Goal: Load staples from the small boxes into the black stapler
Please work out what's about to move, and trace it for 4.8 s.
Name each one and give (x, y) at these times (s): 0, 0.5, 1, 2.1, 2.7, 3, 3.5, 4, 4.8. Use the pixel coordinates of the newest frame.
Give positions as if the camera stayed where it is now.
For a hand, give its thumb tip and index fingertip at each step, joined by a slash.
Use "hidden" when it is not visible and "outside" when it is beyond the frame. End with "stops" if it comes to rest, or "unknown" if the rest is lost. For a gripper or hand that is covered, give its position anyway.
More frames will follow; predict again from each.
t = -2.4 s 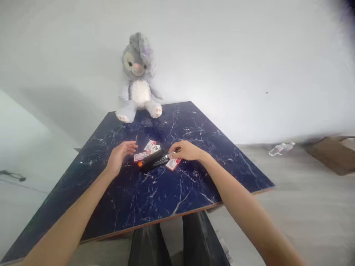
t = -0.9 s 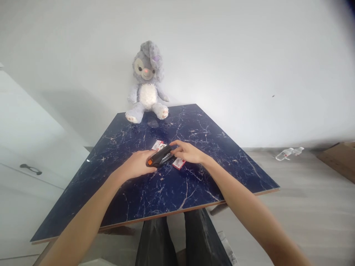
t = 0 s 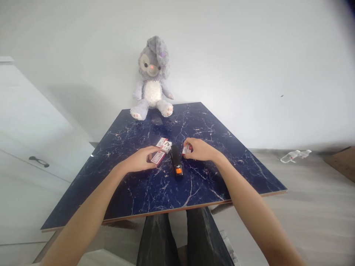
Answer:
black stapler with orange tip: (177, 160) (177, 160) (177, 160) (177, 160) (177, 160) (177, 160) (176, 160) (177, 162) (218, 125)
red and white staple box: (158, 157) (163, 168) (163, 168) (163, 168) (168, 172) (168, 173) (168, 174) (168, 175) hidden
red and white staple box: (187, 149) (184, 143) (183, 146) (166, 162) (168, 163) (168, 163) (168, 163) (167, 165) (212, 131)
red and white staple box: (161, 143) (161, 142) (157, 154) (167, 168) (168, 168) (168, 169) (168, 170) (168, 172) hidden
small white box with black picture: (166, 146) (166, 146) (166, 146) (166, 146) (166, 146) (166, 146) (166, 146) (167, 152) (210, 124)
left hand: (158, 166)/(164, 150) (156, 152)/(161, 145) (158, 160)/(159, 146) (165, 176)/(167, 144) (169, 176)/(171, 147) (173, 174)/(170, 145) (165, 153)/(168, 142) (164, 177)/(160, 147) (218, 139)/(205, 120)
right hand: (186, 156)/(185, 148) (182, 149)/(183, 143) (180, 150)/(183, 145) (168, 157)/(167, 152) (177, 142)/(175, 146) (177, 142)/(175, 145) (180, 140)/(176, 143) (181, 142)/(181, 149) (220, 129)/(219, 124)

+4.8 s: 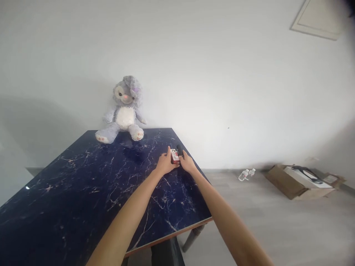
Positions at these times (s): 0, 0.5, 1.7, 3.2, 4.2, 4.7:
black stapler with orange tip: (180, 152) (179, 151) (168, 152) (99, 170) stops
red and white staple box: (175, 157) (174, 160) (165, 159) hidden hidden hidden
red and white staple box: hidden hidden hidden (89, 165) (83, 168) (79, 167)
small white box with black picture: (174, 151) (173, 153) (106, 160) stops
left hand: (179, 166)/(169, 147) (163, 174)/(164, 160) (118, 174)/(120, 166) (82, 169)/(85, 166) (77, 168)/(76, 167) (87, 170)/(75, 162)
right hand: (180, 157)/(181, 152) (173, 164)/(175, 153) (168, 153)/(169, 153) (103, 173)/(112, 169) (114, 170)/(112, 166) (118, 168)/(113, 164)

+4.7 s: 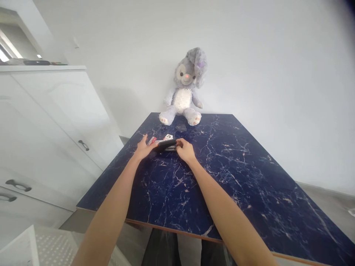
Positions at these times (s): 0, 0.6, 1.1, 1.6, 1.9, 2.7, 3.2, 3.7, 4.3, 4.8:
red and white staple box: (151, 140) (148, 138) (165, 138) (172, 145) (176, 147) (174, 145) (176, 149) (177, 146) (148, 148) hidden
left hand: (156, 143)/(148, 135) (152, 141)/(148, 137) (162, 141)/(162, 134) (169, 146)/(169, 141) (172, 147)/(172, 143) (173, 147)/(172, 140) (171, 145)/(172, 138) (175, 148)/(172, 138) (145, 144)/(144, 143) (160, 151)/(162, 142)
right hand: (180, 147)/(175, 143) (185, 150)/(179, 146) (192, 144)/(191, 144) (189, 143)/(188, 142) (186, 145)/(187, 144) (185, 150)/(181, 141) (183, 148)/(182, 143) (181, 149)/(182, 140) (183, 154)/(190, 141) (181, 156)/(183, 143)

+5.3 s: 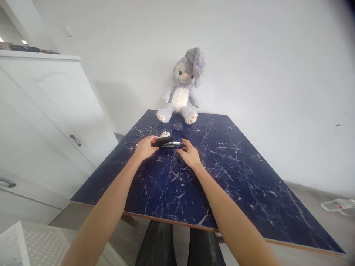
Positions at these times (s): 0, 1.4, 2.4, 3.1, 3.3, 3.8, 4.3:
black stapler with orange tip: (167, 143) (162, 143) (166, 139) (161, 139) stops
right hand: (180, 149)/(182, 139) (174, 150)/(175, 138) (169, 153)/(167, 142) (164, 152)/(164, 136) stops

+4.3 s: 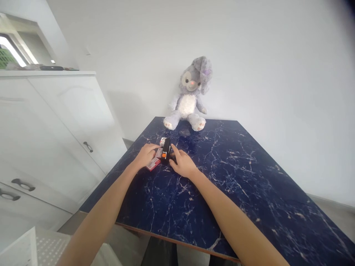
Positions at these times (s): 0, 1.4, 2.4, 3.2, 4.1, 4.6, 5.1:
red and white staple box: (153, 164) hidden (152, 156) hidden (203, 181) stops
red and white staple box: (159, 153) (159, 157) (157, 156) (158, 159) (159, 163) (196, 155) (194, 158)
left hand: (155, 149)/(162, 147) (156, 163)/(149, 161) (156, 145)/(153, 148) (160, 152)/(159, 144) (155, 168)/(157, 162) (193, 162)/(192, 156) (164, 149)/(161, 144)
right hand: (172, 160)/(172, 144) (174, 158)/(172, 145) (176, 157)/(174, 145) (176, 158)/(174, 145) (178, 159)/(175, 146) (199, 151)/(198, 147) (188, 161)/(188, 149)

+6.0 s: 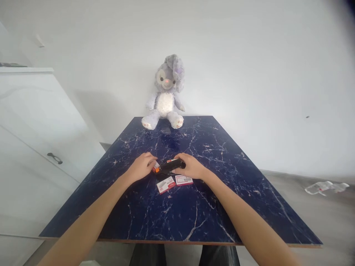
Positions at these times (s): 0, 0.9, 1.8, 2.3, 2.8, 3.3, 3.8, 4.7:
red and white staple box: (156, 165) (159, 168) (161, 160) (163, 154) (169, 166) (164, 162) (164, 161) (164, 158)
left hand: (156, 160)/(158, 160) (160, 173)/(162, 165) (160, 167)/(160, 157) (159, 159)/(160, 151) (164, 164)/(166, 160) (157, 159)/(158, 155) (159, 160)/(158, 158) (156, 157)/(156, 155)
right hand: (175, 171)/(175, 162) (184, 174)/(187, 172) (190, 171)/(182, 158) (188, 161)/(183, 159) (179, 171)/(176, 158) (180, 170)/(179, 160) (182, 167)/(178, 160) (188, 155)/(190, 156)

